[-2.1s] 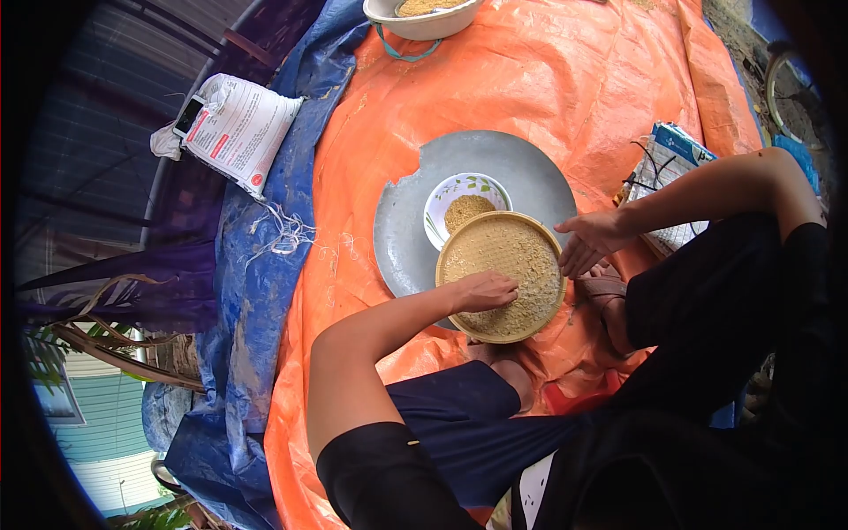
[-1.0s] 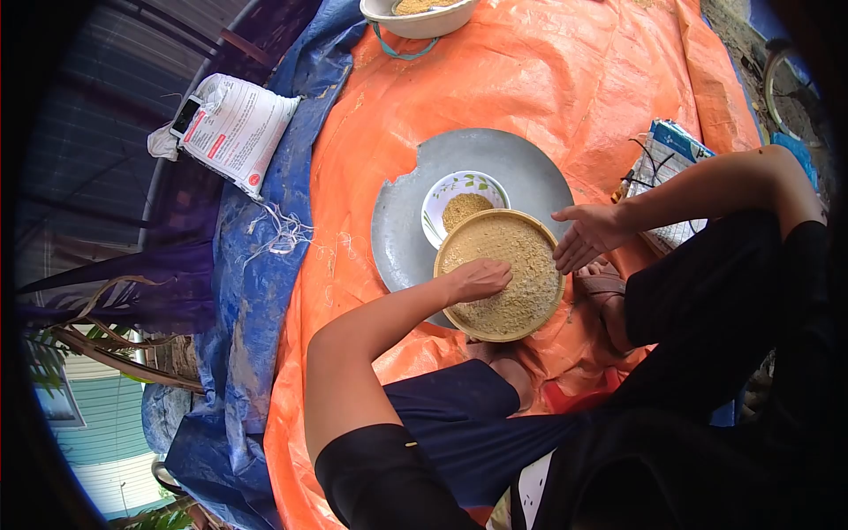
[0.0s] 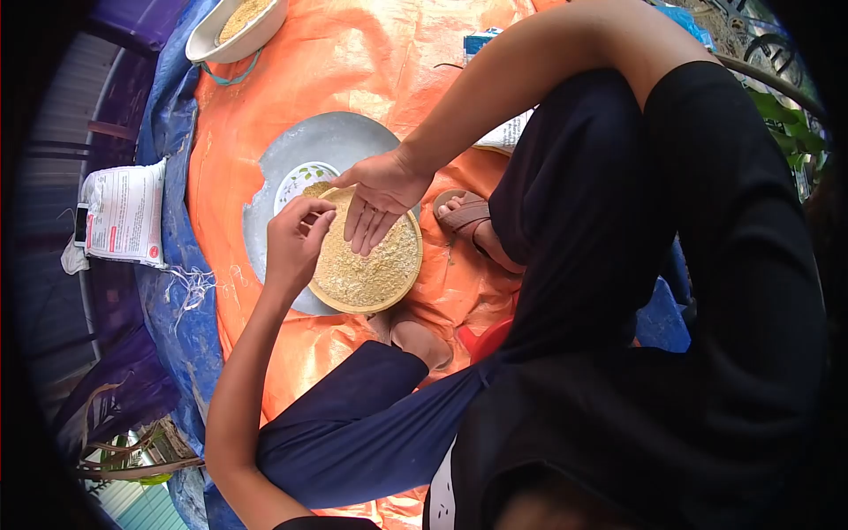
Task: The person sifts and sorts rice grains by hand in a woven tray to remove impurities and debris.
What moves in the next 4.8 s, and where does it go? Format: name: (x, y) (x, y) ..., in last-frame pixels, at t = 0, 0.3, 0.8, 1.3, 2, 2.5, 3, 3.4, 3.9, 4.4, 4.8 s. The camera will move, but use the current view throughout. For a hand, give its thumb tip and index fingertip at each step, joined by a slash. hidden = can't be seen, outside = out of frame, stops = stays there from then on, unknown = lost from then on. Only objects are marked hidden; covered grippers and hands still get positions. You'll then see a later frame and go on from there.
left hand: (330, 215)/(331, 212) (332, 222)/(330, 215) (367, 219)/(359, 216) (280, 247)/(274, 249) (375, 277)/(380, 255) (366, 273)/(368, 267) (368, 272)/(372, 246) (368, 276)/(370, 270) (365, 274)/(367, 268) (366, 274)/(369, 268) (367, 270)/(372, 256)
right hand: (331, 184)/(353, 239) (335, 169)/(355, 225) (326, 180)/(342, 232) (348, 192)/(379, 232) (333, 199)/(369, 233) (338, 193)/(371, 228) (342, 179)/(375, 214) (342, 181)/(376, 216) unknown

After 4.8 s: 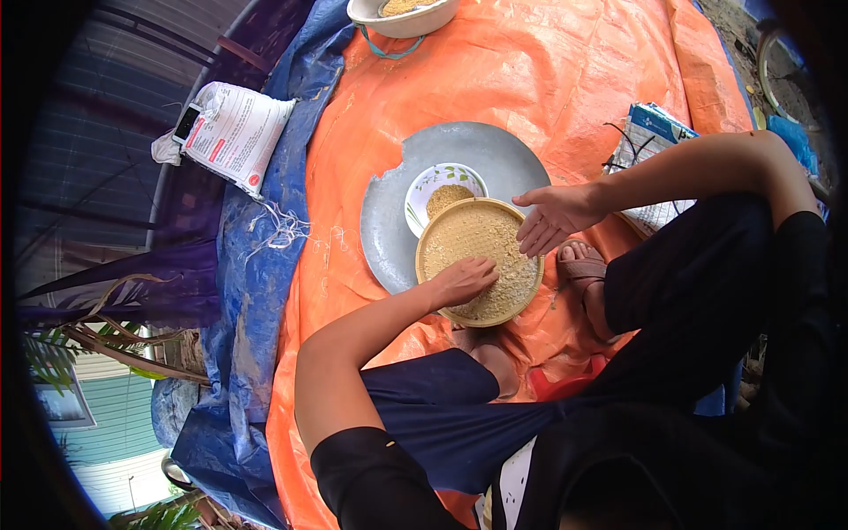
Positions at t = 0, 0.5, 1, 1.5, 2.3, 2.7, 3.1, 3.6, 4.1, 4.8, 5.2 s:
left hand: (485, 286)/(494, 275) (490, 301)/(502, 292) (489, 299)/(489, 294) (491, 296)/(493, 290) (487, 309)/(491, 303) (496, 312)/(512, 301) (491, 307)/(491, 301) (493, 299)/(511, 283) (493, 297)/(510, 287) (484, 269)/(491, 236) (491, 286)/(502, 251)

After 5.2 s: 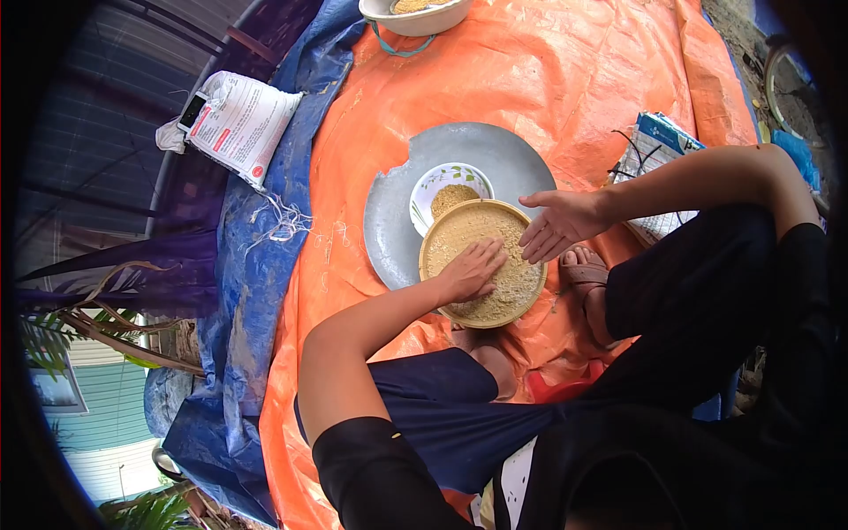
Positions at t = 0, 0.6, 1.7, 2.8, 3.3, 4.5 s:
left hand: (494, 287)/(506, 253) (503, 261)/(501, 220) (505, 290)/(513, 281) (506, 299)/(506, 294) (505, 284)/(504, 278) (510, 232)/(508, 227)

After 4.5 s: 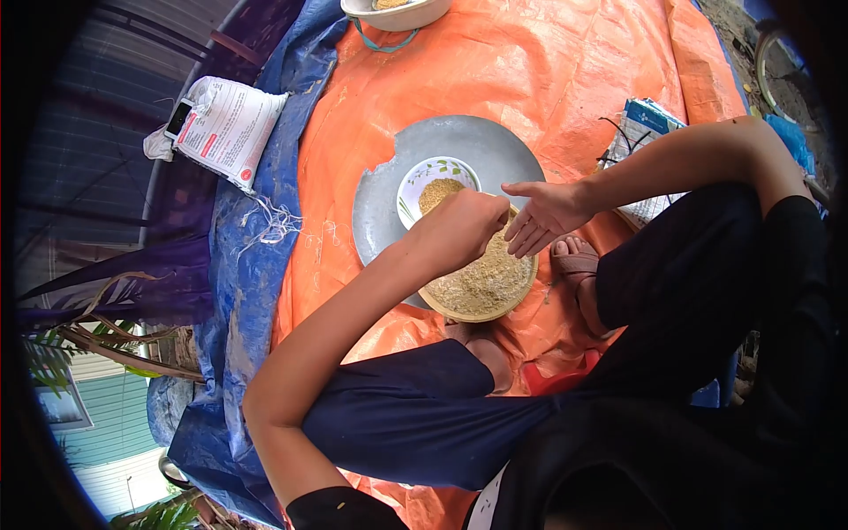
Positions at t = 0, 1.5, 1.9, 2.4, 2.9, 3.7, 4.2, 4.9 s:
left hand: (494, 225)/(492, 221) (493, 218)/(492, 215) (453, 246)/(452, 243) (454, 265)/(451, 258) (457, 263)/(454, 259) (450, 265)/(446, 262) (481, 218)/(477, 211) (471, 264)/(472, 240)
right hand: (502, 187)/(511, 242) (497, 187)/(500, 250) (489, 189)/(494, 247) (458, 188)/(470, 254) (467, 190)/(476, 252) (469, 188)/(479, 249) (487, 182)/(500, 233) (498, 211)/(509, 252)

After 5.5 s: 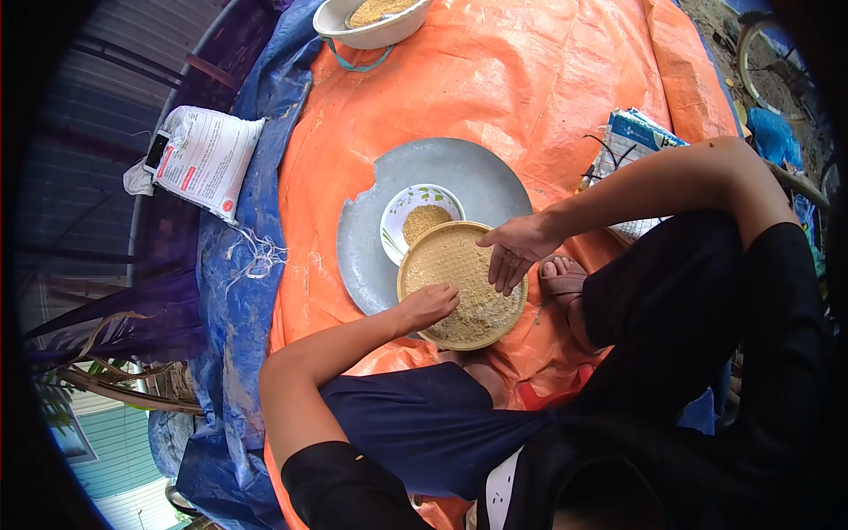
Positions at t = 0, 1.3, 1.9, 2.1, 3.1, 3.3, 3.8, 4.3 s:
left hand: (447, 307)/(448, 302) (439, 299)/(438, 295) (441, 300)/(444, 294) (437, 298)/(439, 293) (436, 290)/(436, 285) stops

